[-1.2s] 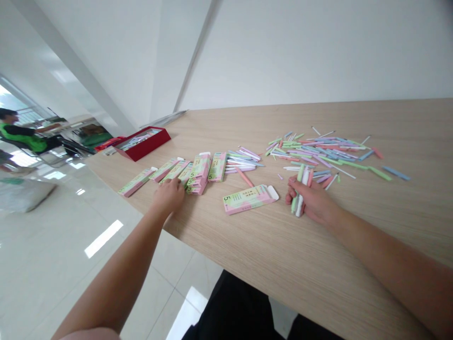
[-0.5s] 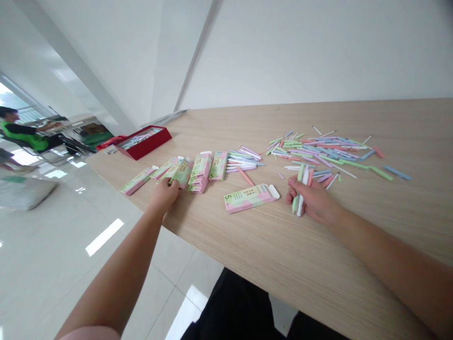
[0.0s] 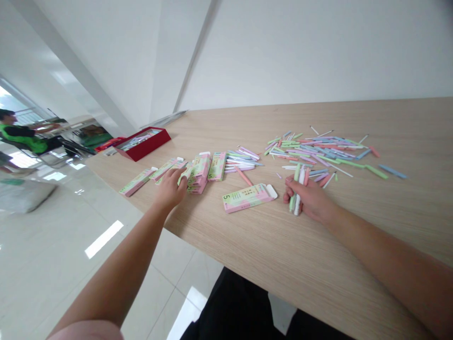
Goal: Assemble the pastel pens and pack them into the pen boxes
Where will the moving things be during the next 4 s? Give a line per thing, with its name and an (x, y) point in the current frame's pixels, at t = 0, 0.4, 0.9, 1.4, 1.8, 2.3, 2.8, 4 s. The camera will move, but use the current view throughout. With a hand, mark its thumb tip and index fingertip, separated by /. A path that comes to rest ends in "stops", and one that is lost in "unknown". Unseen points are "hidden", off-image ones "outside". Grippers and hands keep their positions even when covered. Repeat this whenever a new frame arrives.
bunch of pastel pens: (299, 189) (298, 189) (298, 190) (295, 191) (294, 192) (291, 196) stops
pink and green pen box: (200, 168) (202, 167) (186, 170) (249, 200) (259, 205) (260, 210) (262, 206) (265, 210)
left hand: (186, 178)/(186, 169) (202, 182)/(197, 167) (171, 175)/(169, 169) (225, 215)/(238, 205) (232, 220)/(245, 204) (245, 232)/(244, 207) (247, 226)/(244, 203) (250, 238)/(247, 212)
right hand: (284, 179)/(290, 184) (284, 180)/(288, 184) (283, 179)/(288, 187) (274, 185)/(277, 174) (274, 185)/(281, 188) (273, 188)/(278, 190) stops

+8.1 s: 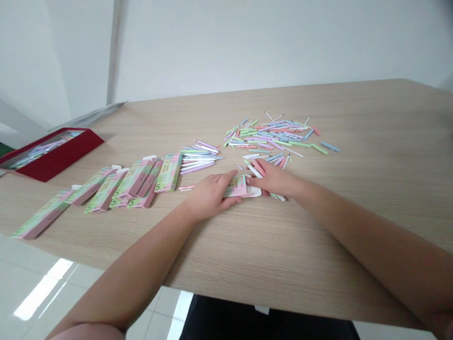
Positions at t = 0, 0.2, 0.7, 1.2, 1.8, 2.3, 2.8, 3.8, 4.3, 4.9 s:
bunch of pastel pens: (263, 177) (261, 174) (262, 171) (260, 170) (254, 178) (252, 181) (247, 186) (251, 193) (248, 203) (255, 199)
pink and green pen box: (232, 187) (232, 187) (231, 190) (230, 189) (228, 192) (229, 193) (227, 197) (230, 200) (233, 204) (228, 196)
left hand: (242, 202)/(239, 173) (241, 203)/(239, 173) (243, 214)/(242, 174) (241, 209)/(241, 173) (241, 213)/(243, 176) (242, 214)/(242, 178) (241, 224)/(245, 180) (238, 213)/(239, 188) (243, 220)/(245, 192) (241, 209)/(239, 187)
right hand: (245, 183)/(247, 172) (243, 178)/(247, 174) (242, 176)/(250, 173) (243, 174)/(244, 174) (241, 194)/(246, 189) (242, 204)/(240, 184) (233, 209)/(234, 185) (249, 214)/(254, 192) (244, 228)/(233, 177) (256, 164)/(248, 162)

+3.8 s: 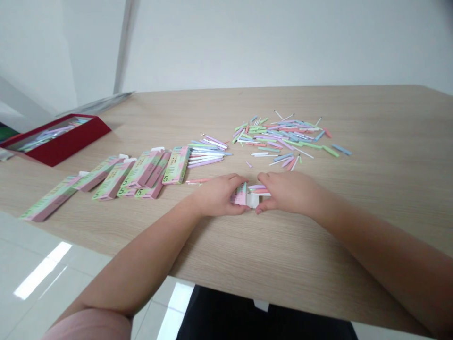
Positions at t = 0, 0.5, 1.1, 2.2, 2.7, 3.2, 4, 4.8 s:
bunch of pastel pens: (260, 191) (257, 200) (264, 196) (256, 189) (251, 189) (250, 187) hidden hidden
right hand: (257, 211)/(263, 189) (251, 224)/(243, 174) (268, 161)/(258, 159) (261, 196)/(257, 185) (252, 188)/(248, 181) (257, 188)/(256, 183) (253, 198)/(257, 189) (252, 189)/(249, 186)

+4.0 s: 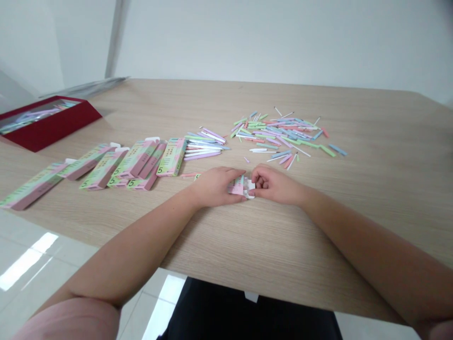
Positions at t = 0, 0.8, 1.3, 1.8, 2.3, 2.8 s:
pink and green pen box: (236, 186) (239, 184) (239, 184) (229, 186) (215, 190) (212, 201)
left hand: (245, 199)/(247, 175) (245, 198)/(246, 172) (246, 199)/(246, 173) (243, 206)/(239, 168) (194, 215)/(184, 186) (202, 223)/(192, 188)
right hand: (250, 194)/(254, 184) (249, 185)/(246, 181) (249, 187)/(247, 188) (248, 187)/(247, 189) (244, 195)/(240, 175) (243, 199)/(238, 175)

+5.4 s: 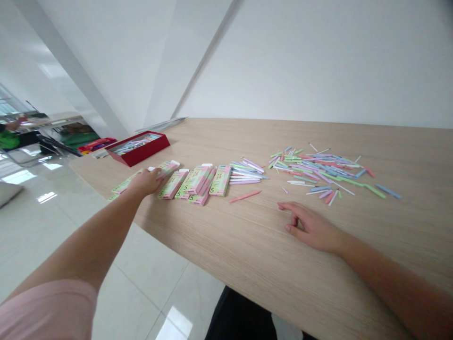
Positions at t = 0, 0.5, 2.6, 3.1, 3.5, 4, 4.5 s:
pink and green pen box: (165, 171) (251, 200) (307, 245) (267, 180) (260, 170) (276, 187) (274, 201)
bunch of pink, purple and green pens: hidden hidden (264, 201) (284, 230) (282, 207) (305, 197) (326, 187)
left hand: (166, 176)/(161, 170) (241, 224)/(245, 192) (288, 256)/(291, 223) (276, 204)/(268, 186) (269, 190)/(258, 175) (273, 204)/(268, 186) (273, 213)/(269, 192)
right hand: (290, 226)/(279, 206) (284, 232)/(279, 202) (260, 201)/(264, 202) (285, 240)/(296, 240) (283, 216)/(289, 221) (300, 190)/(301, 191) (308, 180)/(307, 184)

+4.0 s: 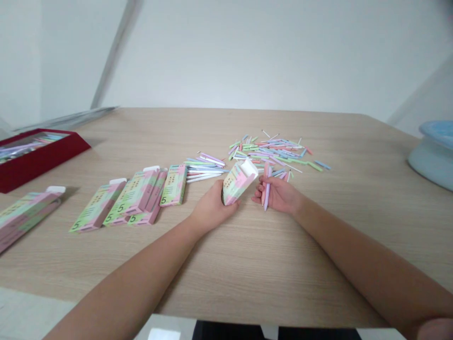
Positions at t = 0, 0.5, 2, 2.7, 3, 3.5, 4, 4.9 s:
pink and green pen box: (238, 182) (238, 197) (243, 198) (243, 198) (237, 197) (238, 207) stops
bunch of pink, purple and green pens: (266, 186) (283, 174) hidden (210, 161) (258, 178) (262, 204) (265, 200) (276, 194)
white pen: hidden hidden hidden hidden (247, 173) (236, 198) (238, 197) (244, 197)
left hand: (238, 202)/(230, 182) (239, 211)/(232, 189) (241, 214)/(233, 192) (241, 213)/(232, 194) (240, 209)/(234, 181) (236, 190)/(234, 189) stops
right hand: (261, 180)/(262, 182) (267, 170)/(266, 173) (212, 163)/(212, 155) (214, 169)/(215, 166) (241, 176)/(242, 174) (245, 216)/(246, 211) (249, 212)/(254, 215) (259, 206)/(258, 201)

